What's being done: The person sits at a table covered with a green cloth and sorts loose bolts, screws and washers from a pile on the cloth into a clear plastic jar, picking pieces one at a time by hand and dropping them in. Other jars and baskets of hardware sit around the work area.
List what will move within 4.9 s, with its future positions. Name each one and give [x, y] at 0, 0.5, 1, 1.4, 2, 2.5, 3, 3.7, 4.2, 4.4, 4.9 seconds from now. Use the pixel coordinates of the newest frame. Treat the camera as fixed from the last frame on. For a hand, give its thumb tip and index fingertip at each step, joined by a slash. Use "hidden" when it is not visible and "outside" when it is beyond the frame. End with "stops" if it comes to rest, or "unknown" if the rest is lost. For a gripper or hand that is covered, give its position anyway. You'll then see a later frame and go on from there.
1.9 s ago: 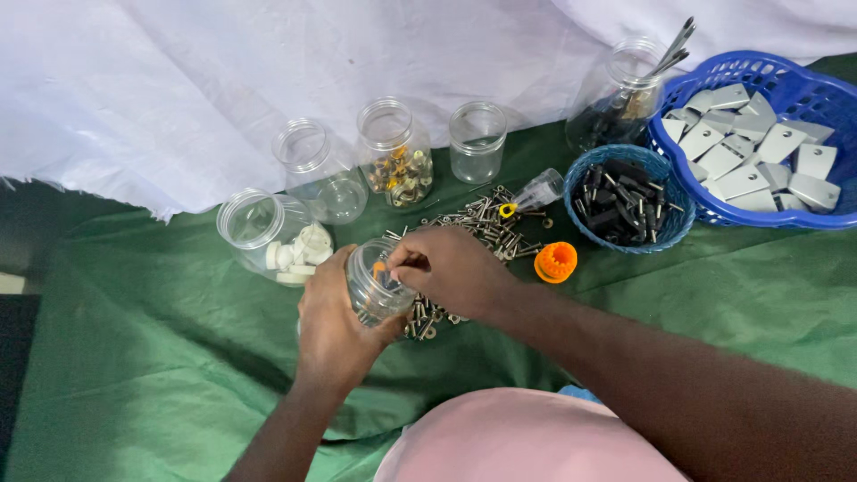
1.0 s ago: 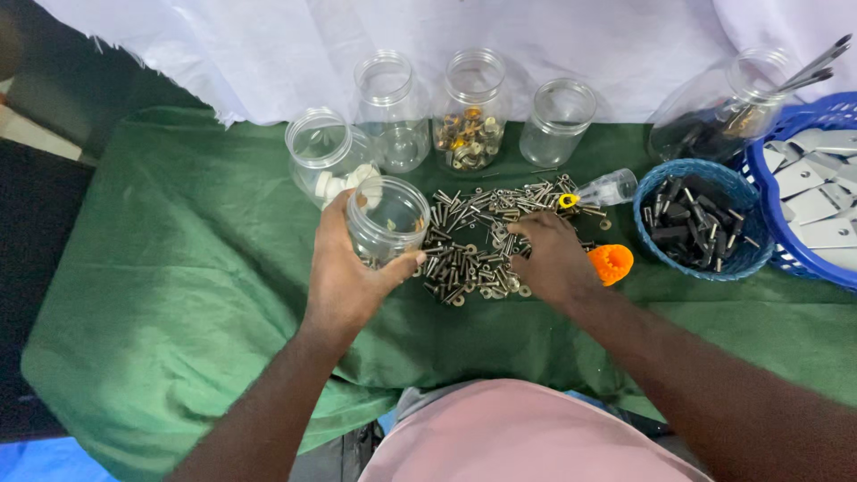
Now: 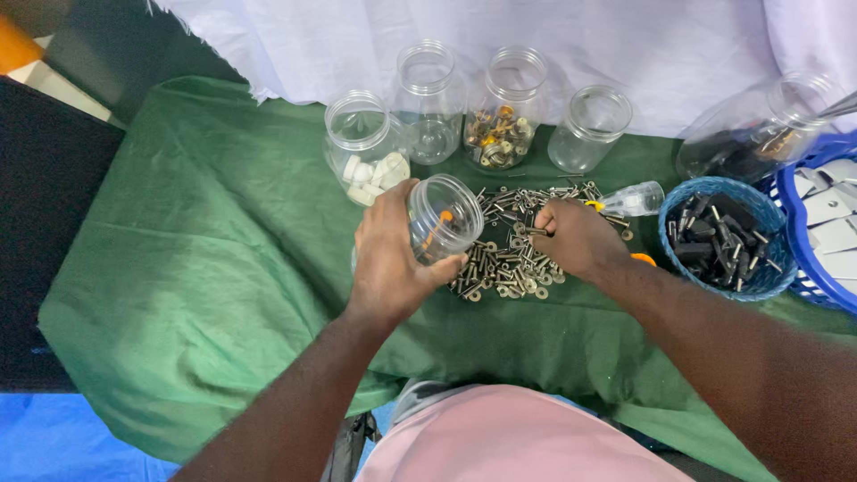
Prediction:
clear plastic jar: [437, 221] [433, 218] [429, 216] [423, 216] [381, 211] [378, 207] [389, 210] [391, 210] [398, 215] stops
left hand: [457, 263]/[409, 179] [457, 259]/[406, 179] [454, 256]/[398, 175] [453, 254]/[393, 176] [407, 248]/[346, 176] [404, 246]/[343, 173] [413, 253]/[354, 173] [411, 250]/[356, 173] [415, 254]/[368, 174] stops
right hand: [534, 242]/[545, 229] [530, 203]/[527, 194] [476, 214]/[474, 210] [528, 214]/[526, 205] [538, 244]/[540, 236] [526, 205]/[522, 198] [422, 207]/[427, 202] [524, 237]/[529, 229] [498, 195]/[499, 191] [460, 188]/[457, 183] [431, 216]/[431, 207]

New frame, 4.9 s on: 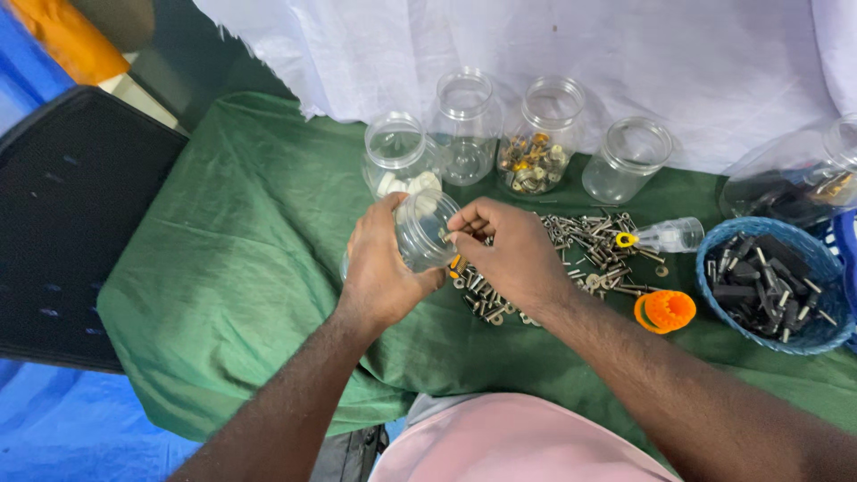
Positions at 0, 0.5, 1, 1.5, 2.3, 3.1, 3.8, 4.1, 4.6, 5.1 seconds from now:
clear plastic jar: [424, 233] [418, 231] [417, 233] [421, 235] [446, 243] [437, 238] stops
left hand: [440, 275]/[399, 192] [437, 271]/[384, 193] [436, 272]/[389, 191] [437, 274]/[395, 194] [461, 285]/[425, 206] [459, 277]/[408, 197] [458, 276]/[411, 196] [459, 279]/[411, 198] [458, 281]/[417, 200] [459, 276]/[411, 197]
right hand: [454, 239]/[456, 230] [525, 234]/[535, 198] [551, 257]/[550, 240] [556, 256]/[554, 243] [475, 242]/[478, 233] [526, 305]/[531, 273] [540, 247]/[543, 228] [520, 232]/[515, 221] [469, 243]/[468, 233] [519, 299]/[532, 264]

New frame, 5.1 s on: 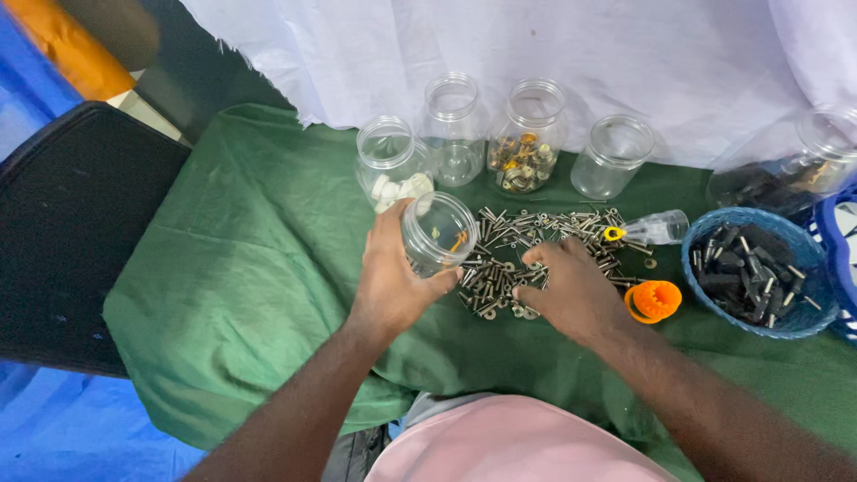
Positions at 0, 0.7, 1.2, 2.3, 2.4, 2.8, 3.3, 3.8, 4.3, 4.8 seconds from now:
left hand: [455, 274]/[405, 198] [456, 274]/[411, 197] [458, 275]/[412, 196] [457, 272]/[411, 195] [458, 269]/[411, 192] [458, 268]/[411, 193] [458, 270]/[412, 193] [461, 271]/[416, 196] [461, 276]/[423, 197] [459, 273]/[416, 195]
right hand: [519, 295]/[530, 259] [550, 286]/[554, 277] [549, 239]/[535, 226] [498, 235]/[496, 220] [518, 252]/[520, 240] [558, 317]/[578, 282] [573, 280]/[571, 267] [557, 254]/[553, 254] [483, 228]/[484, 231] [562, 277]/[577, 252]

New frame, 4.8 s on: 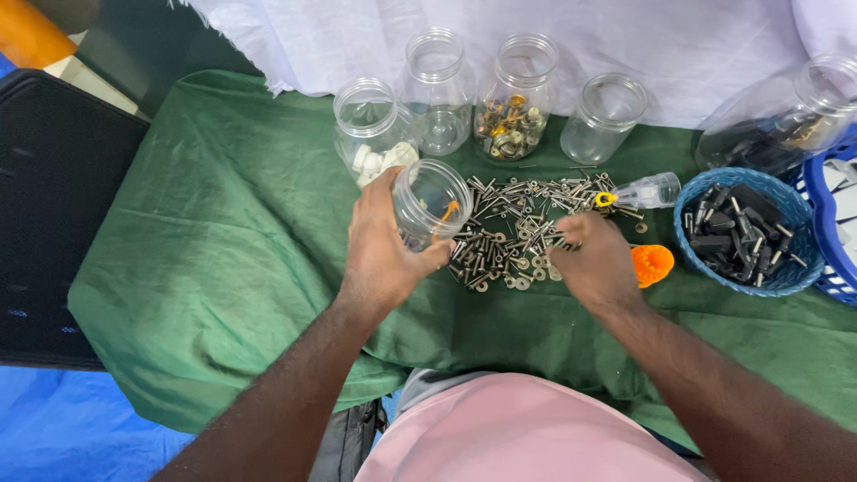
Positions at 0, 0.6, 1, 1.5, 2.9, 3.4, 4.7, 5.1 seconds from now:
left hand: [447, 247]/[398, 166] [446, 250]/[400, 168] [448, 249]/[401, 165] [449, 254]/[406, 169] [458, 254]/[414, 172] stops
right hand: [548, 247]/[563, 221] [562, 261]/[572, 242] [573, 236]/[573, 214] [462, 210]/[461, 203] [513, 195]/[509, 187] [504, 215]/[505, 202] [521, 180]/[514, 180] [471, 217]/[471, 209]

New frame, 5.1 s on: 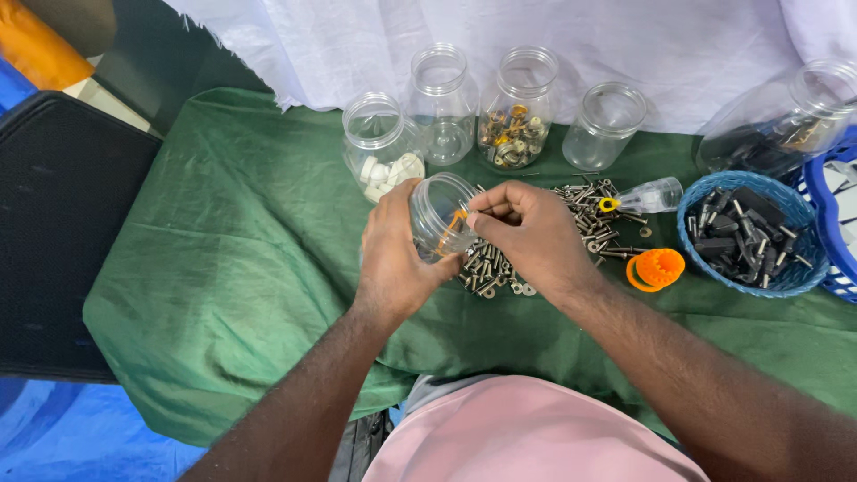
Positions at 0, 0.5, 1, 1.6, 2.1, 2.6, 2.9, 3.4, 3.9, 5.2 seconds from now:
clear plastic jar: [441, 217] [442, 216] [443, 215] [445, 222] [447, 219] [444, 221] [421, 228] [392, 227] [422, 212] [415, 205]
small metal screw: hidden hidden hidden [516, 200] [476, 213] [477, 221] [468, 232] hidden hidden hidden
left hand: [456, 261]/[417, 180] [457, 257]/[418, 177] [459, 256]/[417, 175] [459, 262]/[417, 179] [460, 264]/[422, 180] [460, 263]/[421, 180] [446, 265]/[406, 196] [429, 266]/[354, 189] [468, 263]/[376, 163] [443, 243]/[382, 181]
right hand: [472, 221]/[472, 213] [569, 244]/[567, 225] [566, 265]/[572, 249] [529, 206]/[524, 196] [488, 216]/[485, 210] [485, 224]/[486, 217] [479, 231]/[480, 226] [486, 254]/[491, 208] [465, 265]/[459, 173] [560, 223]/[559, 216]

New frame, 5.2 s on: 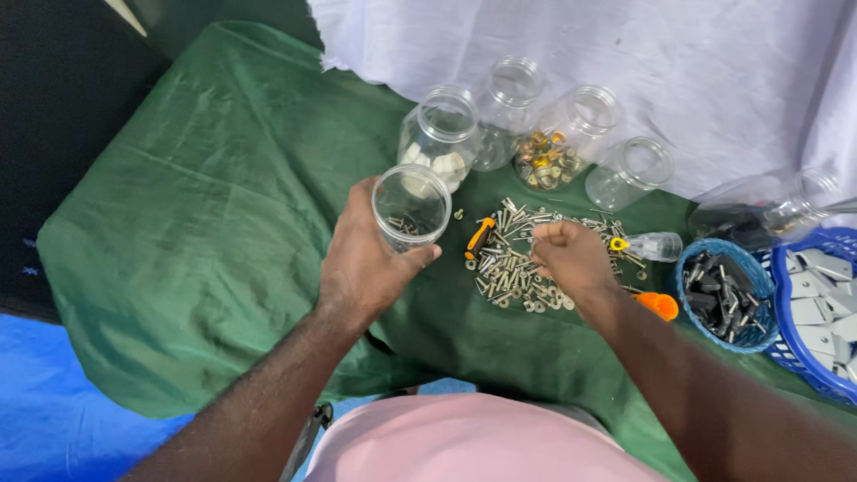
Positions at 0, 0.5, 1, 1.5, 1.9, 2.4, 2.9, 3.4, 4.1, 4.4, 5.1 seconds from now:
left hand: [433, 253]/[376, 181] [440, 256]/[385, 181] [437, 263]/[377, 177] [419, 261]/[372, 174] [418, 261]/[370, 173] [420, 260]/[370, 172] [423, 262]/[375, 171] [432, 263]/[390, 169] stops
right hand: [534, 243]/[532, 235] [456, 186]/[457, 171] [459, 182]/[457, 172] [454, 227]/[458, 206] [440, 212]/[434, 207] [444, 225]/[444, 209] [446, 211]/[449, 206] [466, 187]/[461, 181] [506, 227]/[505, 218] [488, 252]/[484, 232] [497, 248]/[506, 243]

